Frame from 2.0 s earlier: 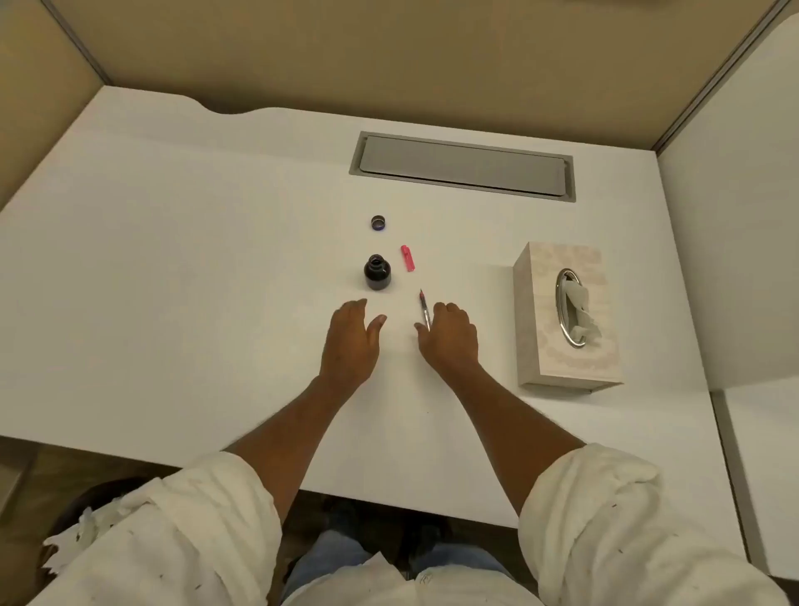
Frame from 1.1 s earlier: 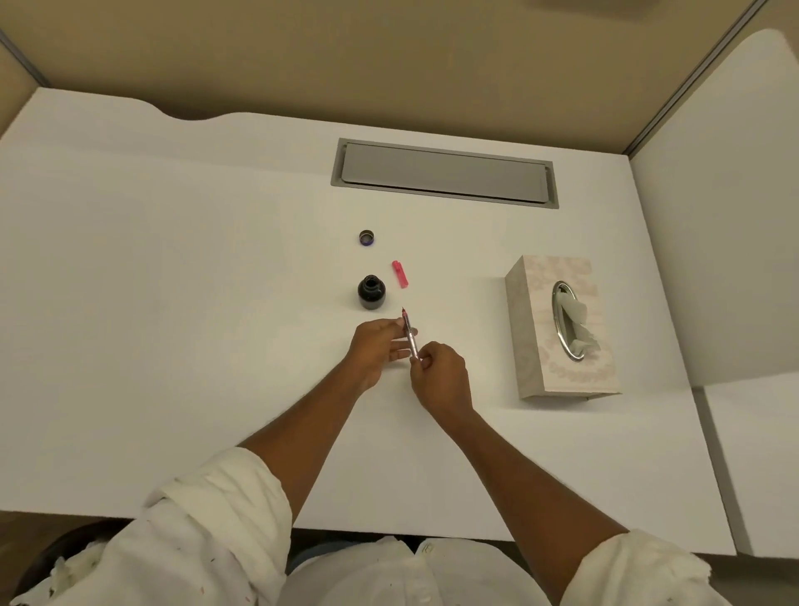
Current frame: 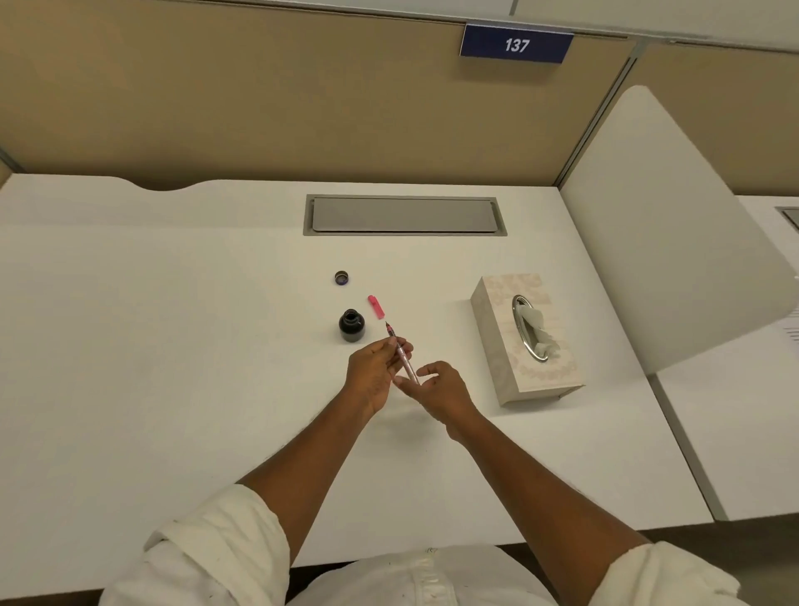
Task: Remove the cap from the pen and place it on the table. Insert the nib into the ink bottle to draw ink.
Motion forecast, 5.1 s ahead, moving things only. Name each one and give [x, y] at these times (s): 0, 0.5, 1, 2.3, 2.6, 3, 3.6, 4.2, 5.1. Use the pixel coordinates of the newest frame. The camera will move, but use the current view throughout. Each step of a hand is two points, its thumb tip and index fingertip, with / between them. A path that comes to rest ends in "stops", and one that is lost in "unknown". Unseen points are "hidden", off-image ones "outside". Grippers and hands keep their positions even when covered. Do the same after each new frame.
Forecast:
fountain pen nib section with red-tipped converter: [398, 349] [398, 348] [395, 347] [373, 342] [365, 343] [372, 356] [373, 362] [376, 360] [377, 345]
metallic pink pen barrel: [411, 371] [412, 373] [407, 367] [393, 365] [411, 384] [421, 354] stops
left hand: [394, 343]/[404, 344] [391, 342]/[401, 342] [389, 341]/[399, 340] [365, 335]/[374, 334] [352, 331]/[361, 329] [356, 342]/[366, 340] [361, 353]/[371, 350] [363, 349]/[372, 347] [361, 337]/[371, 334]
right hand: [397, 375]/[416, 377] [402, 373]/[415, 376] [405, 368]/[414, 374] [392, 380]/[399, 379] [415, 393]/[417, 393] [426, 363]/[423, 364] [423, 355]/[423, 352] [421, 359]/[424, 351] [415, 364]/[430, 342]

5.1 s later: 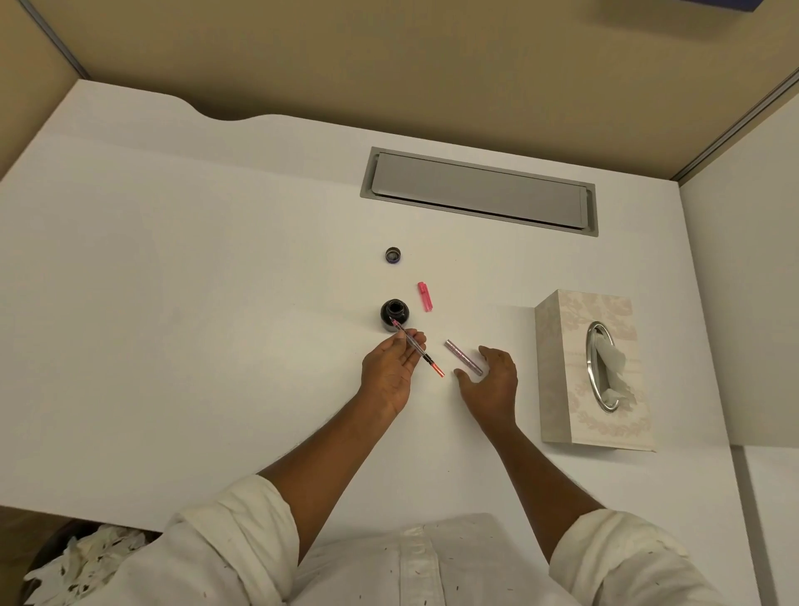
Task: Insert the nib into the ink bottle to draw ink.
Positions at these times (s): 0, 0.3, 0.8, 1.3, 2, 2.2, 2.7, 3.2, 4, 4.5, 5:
fountain pen nib section with red-tipped converter: [418, 349] [418, 335] [424, 315] [420, 312] [419, 310] [419, 310] [427, 320] [425, 313] [405, 297] stops
left hand: [402, 335]/[413, 334] [400, 323]/[412, 319] [409, 311]/[422, 305] [405, 309]/[417, 303] [405, 308]/[419, 301] [407, 307]/[422, 302] [413, 320]/[426, 315] [353, 310]/[356, 303] [398, 305]/[402, 296] [400, 306]/[405, 303] [399, 307]/[403, 303]
right hand: [456, 373]/[478, 352] [468, 335]/[471, 333] [448, 328]/[444, 327] [443, 322]/[437, 325] [441, 317]/[430, 322] [442, 316]/[429, 323] [441, 323]/[436, 325] [438, 313]/[432, 316] [416, 286]/[418, 289] [413, 287]/[413, 288] [454, 233]/[451, 228]

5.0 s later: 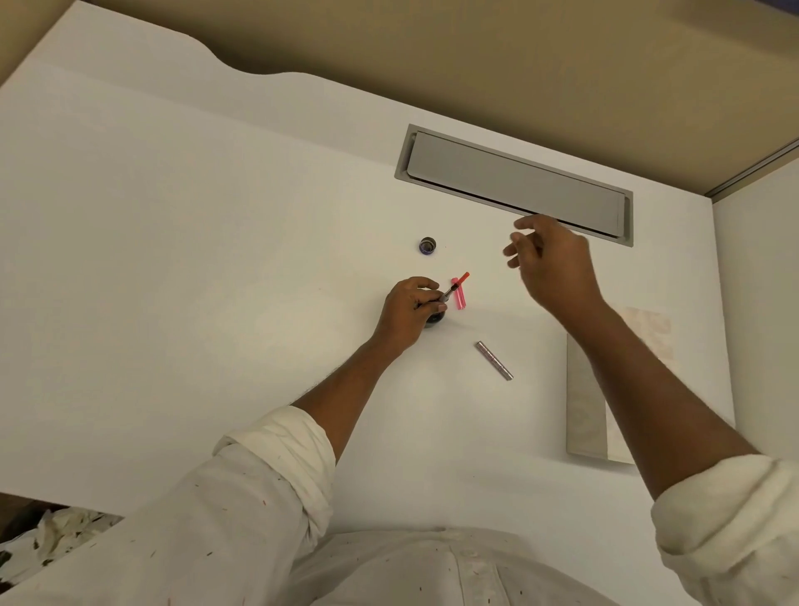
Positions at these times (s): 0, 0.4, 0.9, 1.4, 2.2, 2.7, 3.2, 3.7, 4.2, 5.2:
right hand: [520, 234]/[514, 228] [481, 273]/[475, 265] [469, 278]/[463, 267] [467, 275]/[461, 273] [464, 277]/[461, 271] [467, 275]/[465, 282] stops

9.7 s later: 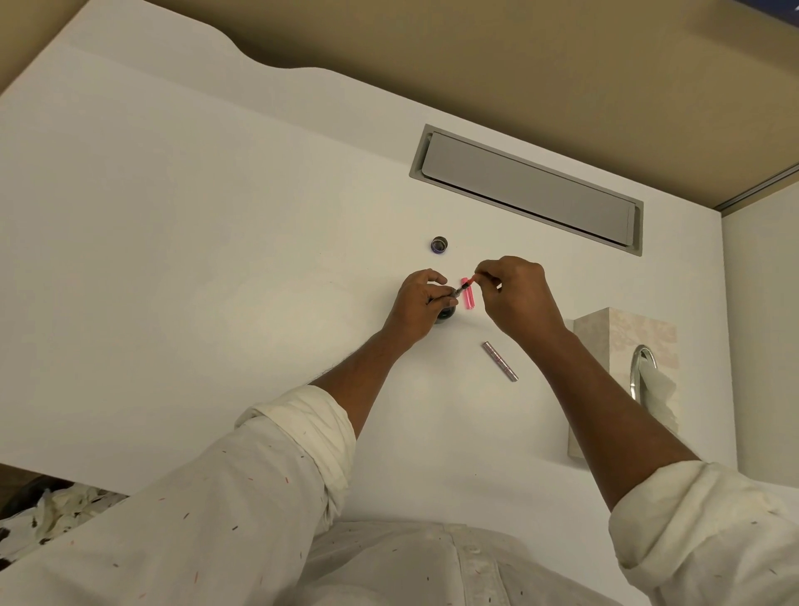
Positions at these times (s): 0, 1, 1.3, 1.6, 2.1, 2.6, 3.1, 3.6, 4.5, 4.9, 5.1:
right hand: [483, 273]/[480, 282] [484, 272]/[487, 288] [482, 270]/[490, 288] [481, 274]/[480, 264] [480, 273]/[489, 291] [477, 275]/[477, 271] [478, 274]/[485, 291] [486, 276]/[477, 278] [478, 271]/[489, 292] [485, 275]/[481, 277] [485, 274]/[483, 282]

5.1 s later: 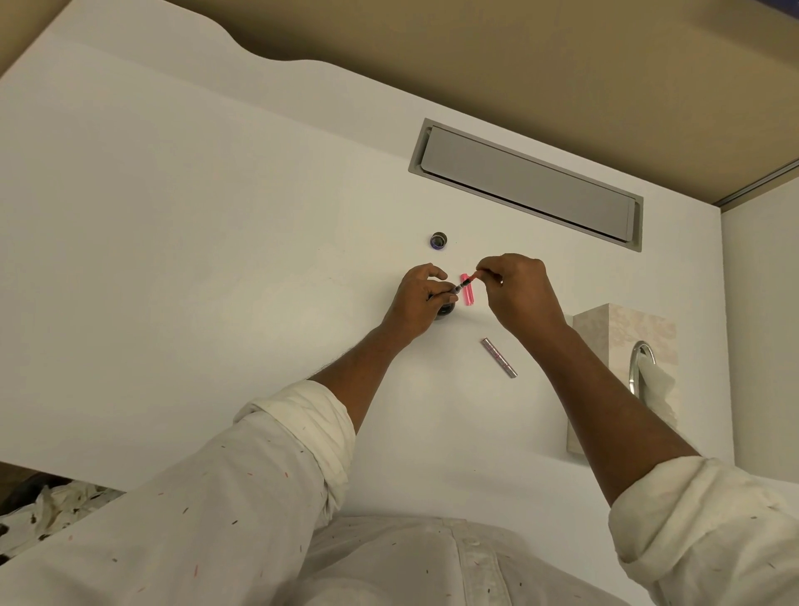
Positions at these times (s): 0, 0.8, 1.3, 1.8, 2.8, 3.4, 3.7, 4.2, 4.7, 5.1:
fountain pen nib section with red-tipped converter: [459, 287] [459, 288] [459, 288] [459, 288] [462, 286] [470, 285] [475, 287] [483, 295] [488, 305] [489, 311]
left hand: [450, 295]/[452, 292] [450, 295]/[451, 292] [451, 295]/[452, 293] [449, 295]/[451, 294] [450, 296]/[452, 285] [444, 288]/[443, 274] [393, 283]/[392, 275] [376, 306]/[382, 300] [375, 320]/[380, 314] [397, 329]/[402, 324]
right hand: [485, 270]/[483, 278] [481, 266]/[490, 287] [481, 266]/[490, 272] [485, 270]/[486, 285] [485, 272]/[485, 284] [497, 273]/[490, 275] [504, 278]/[496, 278] [517, 301]/[512, 298] [516, 320]/[514, 314] [512, 329]/[513, 324]

